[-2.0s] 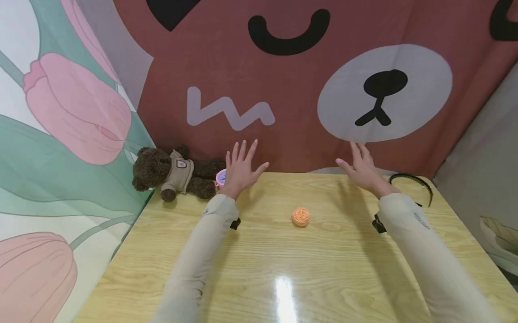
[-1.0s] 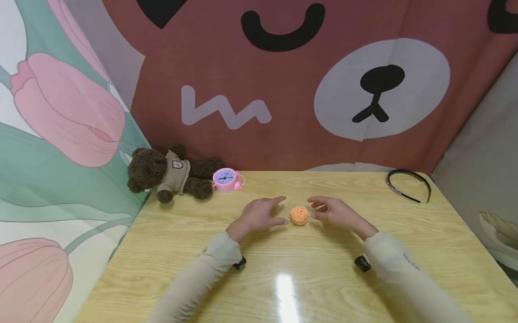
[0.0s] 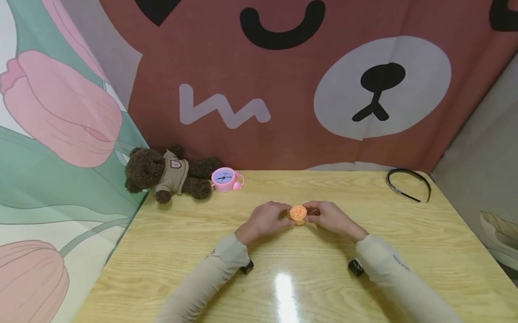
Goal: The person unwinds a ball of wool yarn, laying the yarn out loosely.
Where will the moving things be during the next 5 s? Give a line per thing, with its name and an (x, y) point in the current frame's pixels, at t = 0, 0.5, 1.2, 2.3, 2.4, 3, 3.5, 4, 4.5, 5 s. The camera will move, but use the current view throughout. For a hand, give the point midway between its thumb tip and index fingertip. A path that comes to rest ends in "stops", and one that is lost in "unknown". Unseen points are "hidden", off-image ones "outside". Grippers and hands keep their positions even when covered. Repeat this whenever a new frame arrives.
orange ball of yarn: (298, 214) (296, 212) (300, 192) (297, 187) (297, 188) (291, 198) (288, 203) (285, 197) (280, 195) (292, 200)
left hand: (296, 217) (296, 214) (299, 193) (297, 183) (296, 183) (293, 189) (294, 191) (290, 187) (284, 186) (299, 192)
right hand: (305, 213) (302, 211) (306, 190) (304, 194) (305, 196) (316, 191) (322, 188) (329, 184) (340, 181) (320, 186)

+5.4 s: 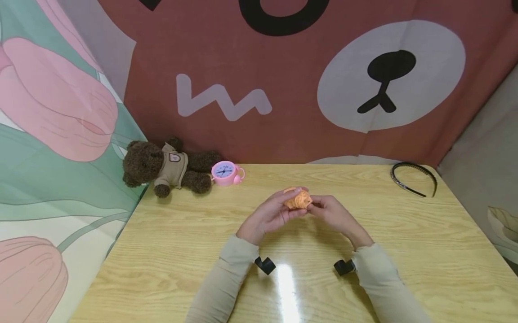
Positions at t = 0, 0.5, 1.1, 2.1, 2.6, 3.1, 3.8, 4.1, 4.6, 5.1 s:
orange ball of yarn: (298, 199) (283, 190) (282, 189) (271, 184) (267, 182) (282, 183) (287, 184) (291, 189) (287, 189) (283, 186)
left hand: (306, 191) (284, 182) (282, 181) (272, 174) (269, 174) (289, 177) (289, 177) (291, 181) (287, 181) (282, 179)
right hand: (305, 204) (328, 183) (365, 169) (359, 174) (358, 172) (301, 197) (328, 182) (347, 172) (349, 173) (388, 164)

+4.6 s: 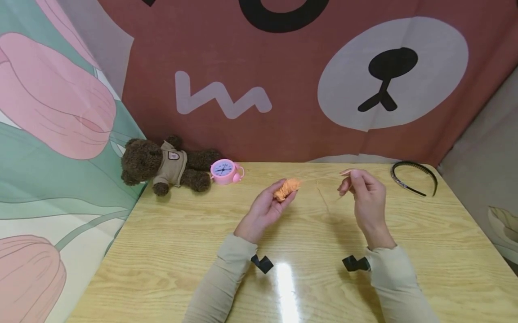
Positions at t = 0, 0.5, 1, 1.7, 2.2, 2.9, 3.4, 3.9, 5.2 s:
right hand: (349, 172) (388, 163) (380, 168) (312, 206) (375, 167) (328, 179) (324, 191) (386, 172) (332, 182)

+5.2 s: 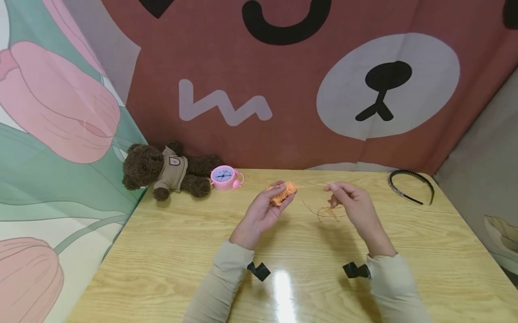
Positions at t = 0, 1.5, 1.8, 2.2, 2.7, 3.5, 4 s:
orange ball of yarn: (283, 193) (279, 192) (279, 193) (295, 204) (282, 196) (274, 191) (269, 191)
left hand: (286, 184) (282, 184) (282, 184) (302, 196) (287, 187) (275, 182) (270, 181)
right hand: (331, 188) (371, 176) (372, 178) (309, 198) (334, 190) (371, 175) (407, 172)

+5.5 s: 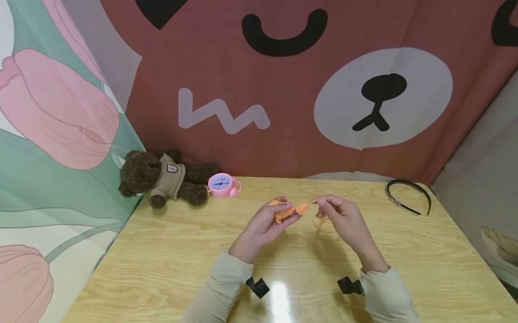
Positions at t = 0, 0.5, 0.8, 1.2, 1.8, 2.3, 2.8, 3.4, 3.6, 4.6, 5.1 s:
orange ball of yarn: (288, 212) (294, 213) (285, 208) (272, 198) (267, 198) (276, 202) (268, 198) (254, 193) (245, 190) (278, 203) (271, 199)
left hand: (290, 203) (302, 207) (292, 201) (276, 193) (269, 190) (281, 195) (272, 192) (254, 185) (246, 183) (283, 194) (277, 191)
right hand: (317, 202) (314, 204) (320, 199) (348, 186) (399, 179) (307, 204) (336, 195) (408, 184) (421, 185) (294, 216) (342, 192)

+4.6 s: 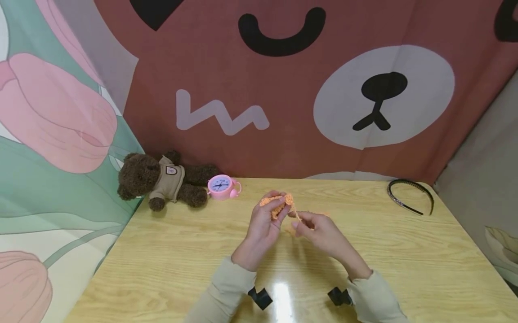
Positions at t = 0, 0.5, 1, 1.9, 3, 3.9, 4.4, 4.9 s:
orange ball of yarn: (278, 205) (270, 201) (257, 195) (284, 211) (279, 207) (286, 213) (278, 207) (278, 207)
left hand: (283, 195) (276, 192) (262, 188) (291, 200) (286, 194) (296, 200) (283, 194) (284, 193)
right hand: (294, 218) (343, 193) (394, 185) (308, 208) (363, 192) (326, 203) (369, 185) (394, 181)

